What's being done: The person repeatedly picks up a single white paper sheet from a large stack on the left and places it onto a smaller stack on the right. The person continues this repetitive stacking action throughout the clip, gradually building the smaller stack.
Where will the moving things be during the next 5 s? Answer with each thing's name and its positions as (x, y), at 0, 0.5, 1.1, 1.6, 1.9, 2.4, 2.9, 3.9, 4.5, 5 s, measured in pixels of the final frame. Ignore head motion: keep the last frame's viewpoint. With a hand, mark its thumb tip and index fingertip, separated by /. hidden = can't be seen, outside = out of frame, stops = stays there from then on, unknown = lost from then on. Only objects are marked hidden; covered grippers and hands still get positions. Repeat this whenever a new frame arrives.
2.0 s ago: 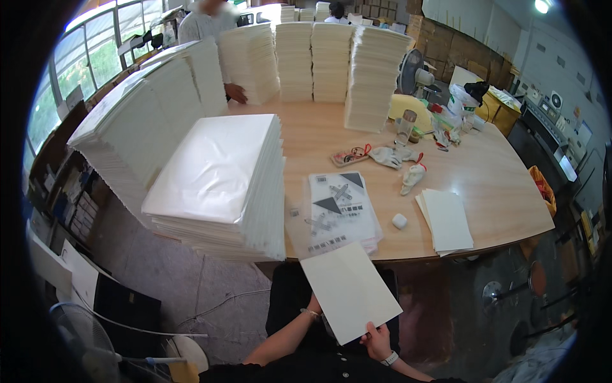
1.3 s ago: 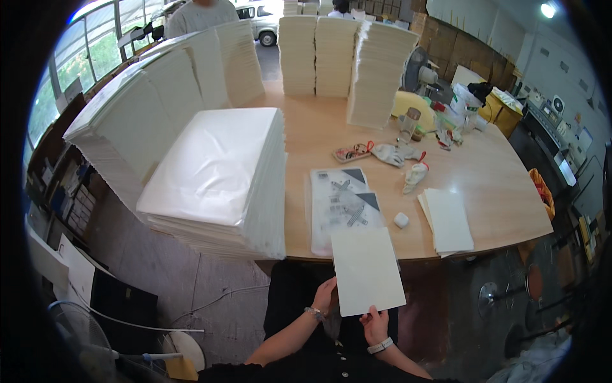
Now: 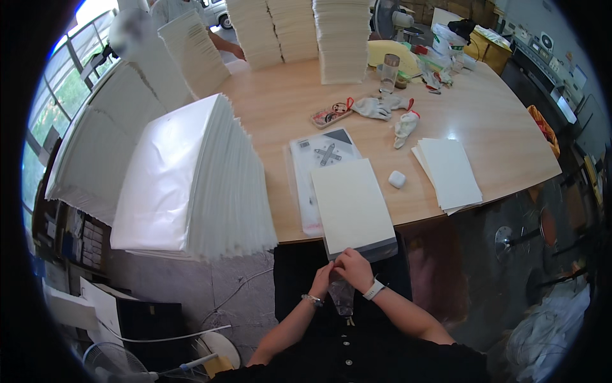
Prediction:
white paper sheet: (351, 205) (351, 206) (346, 206) (334, 198) (223, 137) (165, 173) stops
clear printed plastic sleeve: (352, 209) (352, 210) (346, 206) (334, 198) (223, 137) (165, 173) stops
white paper sheet: (450, 173) (450, 173) (450, 173) (450, 173) (450, 173) (450, 173) (450, 173) (388, 228) (384, 226) (381, 228)
clear printed plastic sleeve: (311, 168) (311, 168) (311, 168) (311, 168) (311, 168) (311, 168) (311, 168) (335, 175) (329, 175) (333, 171)
left hand: (330, 262)/(340, 264) (319, 260)/(325, 260) (322, 245)/(317, 249) (328, 238)/(323, 237) (175, 255)/(167, 233) (116, 263)/(107, 249) (299, 254)/(299, 247) (318, 200)/(314, 195) (327, 204)/(320, 195) (354, 209)/(350, 204)
right hand: (337, 265)/(340, 263) (443, 269)/(442, 269) (383, 234)/(388, 237) (375, 238)/(375, 227) (306, 211)/(296, 189) (333, 199)/(319, 197) (458, 208)/(454, 208) (423, 251)/(419, 242) (414, 256)/(414, 247) (406, 265)/(406, 258)

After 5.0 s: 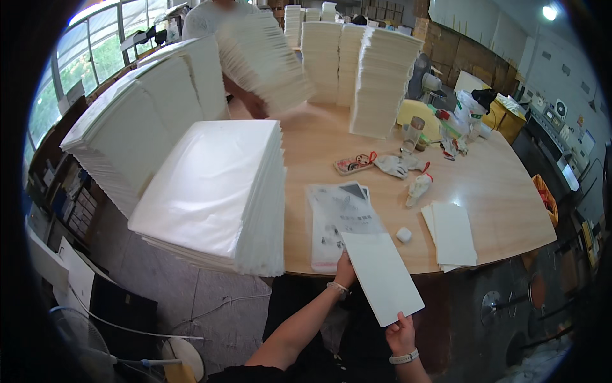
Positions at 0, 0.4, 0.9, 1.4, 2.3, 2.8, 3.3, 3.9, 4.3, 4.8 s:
white paper sheet: (383, 276) (364, 260) (359, 248) (359, 250) (355, 249) (225, 143) (203, 172) stops
clear printed plastic sleeve: (350, 216) (364, 257) (361, 251) (361, 255) (357, 249) (226, 144) (203, 172) stops
clear printed plastic sleeve: (325, 242) (325, 242) (325, 242) (325, 242) (325, 242) (325, 242) (325, 242) (325, 242) (343, 225) (343, 225)
left hand: (360, 255)/(357, 250) (358, 305)/(359, 300) (330, 297)/(337, 301) (318, 293)/(321, 290) (326, 274)/(325, 276) (146, 219)/(147, 196) (143, 266)/(138, 251) (339, 258)/(341, 250) (333, 252)/(332, 250) (328, 249)/(331, 246)
right hand: (400, 312)/(400, 306) (377, 300)/(373, 295) (338, 302)/(341, 299) (420, 318)/(419, 315) (380, 280)/(382, 276) (300, 224)/(289, 204) (382, 253)/(375, 249) (454, 257)/(448, 259) (466, 255)/(456, 256) (476, 251)/(470, 254)

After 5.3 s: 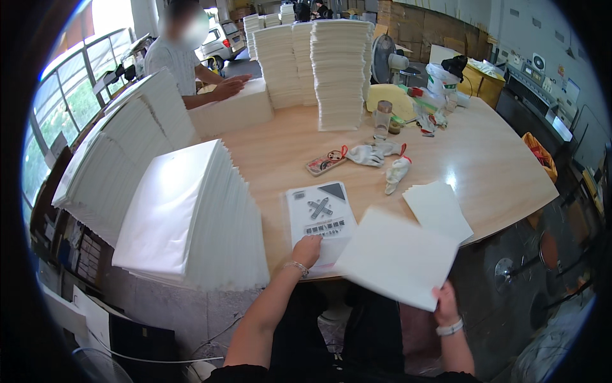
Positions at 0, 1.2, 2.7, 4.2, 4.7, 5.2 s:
white paper sheet: (398, 258) (360, 270) (339, 249) (276, 184) (163, 203) (163, 203)
clear printed plastic sleeve: (322, 224) (315, 222) (340, 255) (275, 185) (163, 203) (163, 203)
left hand: (319, 243)/(319, 241) (347, 262)/(345, 257) (309, 302)/(311, 296) (233, 284)/(230, 267) (106, 271)/(98, 254) (328, 258)/(331, 252)
right hand: (434, 288)/(433, 277) (379, 310)/(380, 304) (422, 308)/(420, 305) (323, 247)/(318, 236) (281, 244)/(263, 242) (457, 249)/(453, 249)

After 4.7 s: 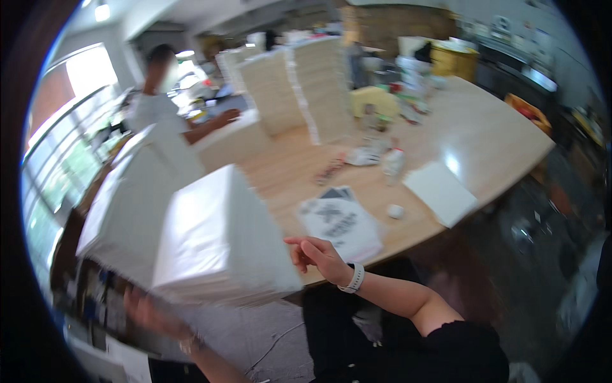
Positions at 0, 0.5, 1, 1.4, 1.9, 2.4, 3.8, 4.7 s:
white paper sheet: (441, 192) (441, 192) (444, 190) (391, 264) (390, 261) (392, 268) (354, 250) (346, 246)
clear printed plastic sleeve: (338, 228) (338, 228) (339, 223) (328, 227) (325, 224) (328, 229) (351, 249) (344, 239)
left hand: (142, 303)/(132, 290) (349, 255)/(350, 248) (332, 253)/(332, 254) (326, 258)/(325, 252) (331, 257)/(325, 252) (372, 264)/(362, 254) (344, 305)/(349, 302) (330, 291)/(340, 295)
right hand: (304, 243)/(287, 245) (467, 219)/(463, 220) (468, 208)/(466, 205) (427, 270)/(422, 263) (423, 277)/(421, 272) (423, 289)/(422, 285) (455, 278)/(454, 277) (389, 262)/(395, 260)

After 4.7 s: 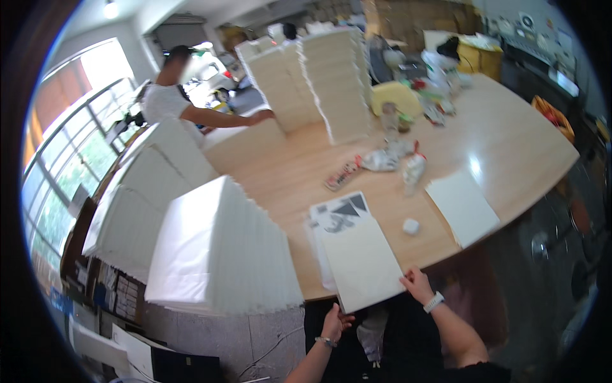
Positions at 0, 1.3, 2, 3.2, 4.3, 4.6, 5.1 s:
white paper sheet: (359, 257) (186, 246) stops
clear printed plastic sleeve: (356, 252) (186, 246) stops
white paper sheet: (463, 207) (463, 207) (463, 207) (401, 290) (366, 230) (364, 229) (366, 239)
clear printed plastic sleeve: hidden (344, 246) (350, 239) (346, 238) (338, 202) (336, 199) (341, 213)
left hand: (336, 303)/(346, 308) (213, 339)/(210, 329) (348, 280)/(348, 278) (341, 274)/(340, 274) (360, 293)/(360, 288) (353, 263)/(353, 260) (354, 268)/(356, 268)
right hand: (401, 279)/(407, 276) (396, 255)/(388, 256) (482, 240)/(481, 240) (436, 308)/(434, 300) (406, 273)/(405, 268) (400, 245)/(406, 232) (416, 249)/(414, 249)

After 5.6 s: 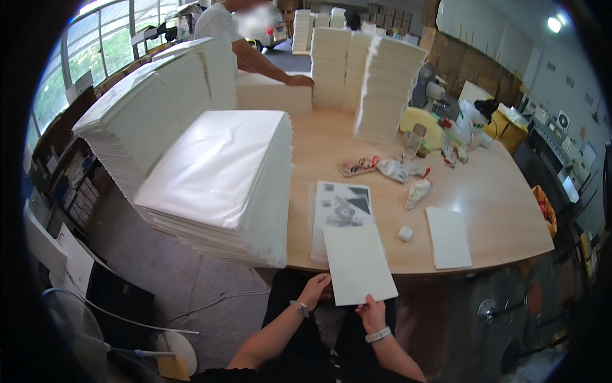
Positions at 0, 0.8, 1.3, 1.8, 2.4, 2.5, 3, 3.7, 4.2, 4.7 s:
white paper sheet: (359, 264) (352, 270) (353, 280) (352, 253) (348, 253) (349, 252) (346, 254) (347, 224) (213, 150) (201, 155)
clear printed plastic sleeve: (348, 218) (344, 223) (345, 229) (353, 256) (348, 258) (349, 257) (347, 254) (347, 224) (213, 150) (201, 155)
left hand: (329, 277)/(334, 279) (357, 296)/(359, 291) (347, 303)/(348, 297) (337, 298)/(338, 295) (314, 294)/(324, 299) (312, 294)/(319, 296) (315, 291)/(310, 288) (321, 271)/(317, 255) (137, 179)/(140, 165) (246, 282)/(249, 285)
right hand: (369, 295)/(366, 294) (363, 306)/(361, 305) (361, 314)/(359, 313) (357, 296)/(353, 298) (448, 285)/(445, 284) (441, 297)/(440, 293) (377, 290)/(377, 290) (359, 276)/(360, 263) (263, 191)/(249, 179) (448, 269)/(450, 273)

